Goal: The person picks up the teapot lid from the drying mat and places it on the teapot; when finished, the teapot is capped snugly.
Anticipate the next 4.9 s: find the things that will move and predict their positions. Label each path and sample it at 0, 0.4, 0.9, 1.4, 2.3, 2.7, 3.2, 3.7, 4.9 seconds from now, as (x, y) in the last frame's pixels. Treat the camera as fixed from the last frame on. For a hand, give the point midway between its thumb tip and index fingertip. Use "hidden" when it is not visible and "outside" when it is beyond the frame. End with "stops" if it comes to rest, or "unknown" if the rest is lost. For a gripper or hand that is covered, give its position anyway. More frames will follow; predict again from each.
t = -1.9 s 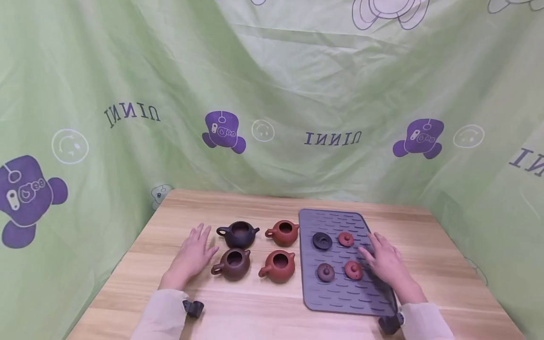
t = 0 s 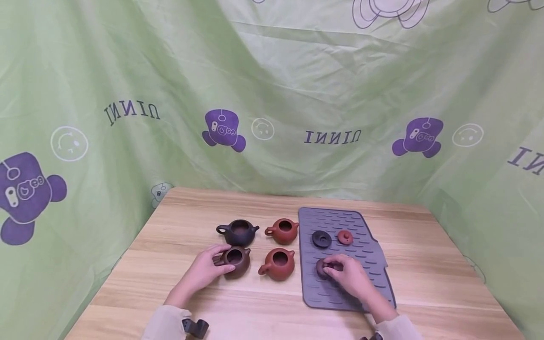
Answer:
brown teapot lid: (325, 268) (307, 249) (268, 245) (242, 248) (234, 256) stops
left hand: (232, 258) (231, 258) (231, 258) (232, 259) (232, 259) (232, 259) (232, 257) (242, 250) (277, 261)
right hand: (324, 268) (306, 250) (266, 247) (240, 250) (232, 257) (232, 256) (236, 253) (281, 241) (355, 263)

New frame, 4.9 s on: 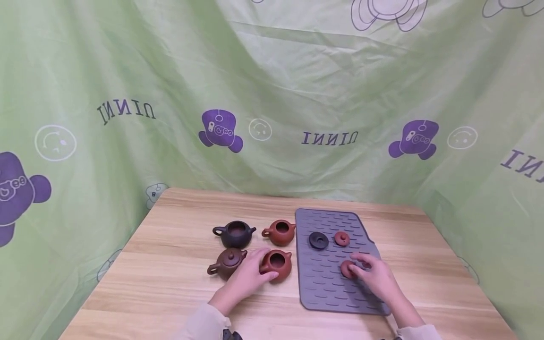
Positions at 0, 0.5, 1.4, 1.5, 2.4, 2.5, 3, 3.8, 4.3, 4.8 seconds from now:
red teapot lid: (349, 269) (349, 269) (348, 267) (347, 265) (315, 254) (310, 254) (288, 257) (278, 259) stops
right hand: (352, 264) (350, 269) (350, 266) (349, 265) (315, 254) (310, 254) (288, 256) (278, 259) stops

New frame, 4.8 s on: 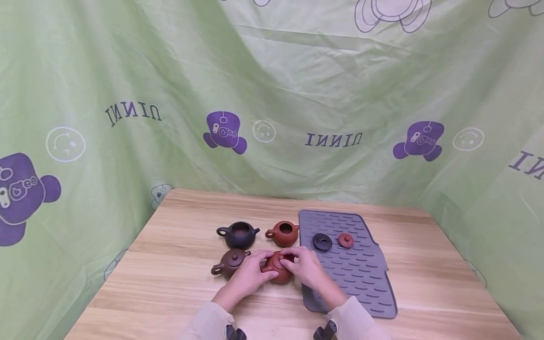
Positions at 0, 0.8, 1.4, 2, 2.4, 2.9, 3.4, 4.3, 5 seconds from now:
black teapot lid: (322, 243) (322, 243) (321, 242) (322, 242) (322, 242) (320, 240) (304, 224) (255, 221) (241, 227)
left hand: (277, 265) (246, 235) (231, 230) (232, 233) stops
right hand: (280, 260) (315, 241) (326, 239) (323, 240) (324, 241) (322, 238) (305, 223) (255, 219) (240, 225)

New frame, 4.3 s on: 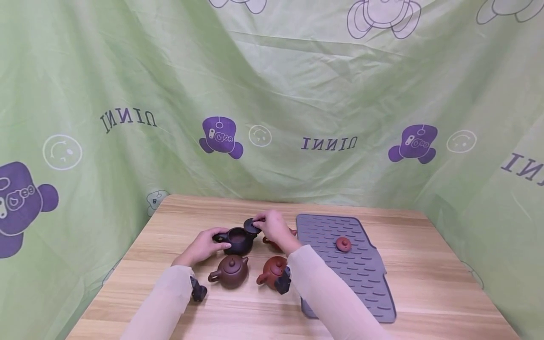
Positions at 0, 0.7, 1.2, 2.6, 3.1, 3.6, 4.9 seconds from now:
black teapot lid: (252, 226) (238, 232) (237, 235) hidden (235, 233) stops
small red teapot lid: (343, 245) (343, 245) (343, 245) hidden (341, 244) (341, 243) (314, 229)
left hand: (229, 239) (229, 240) (229, 239) (266, 230) (276, 235) stops
right hand: (252, 224) (237, 230) (236, 234) (318, 223) (341, 235) (343, 244) (314, 228)

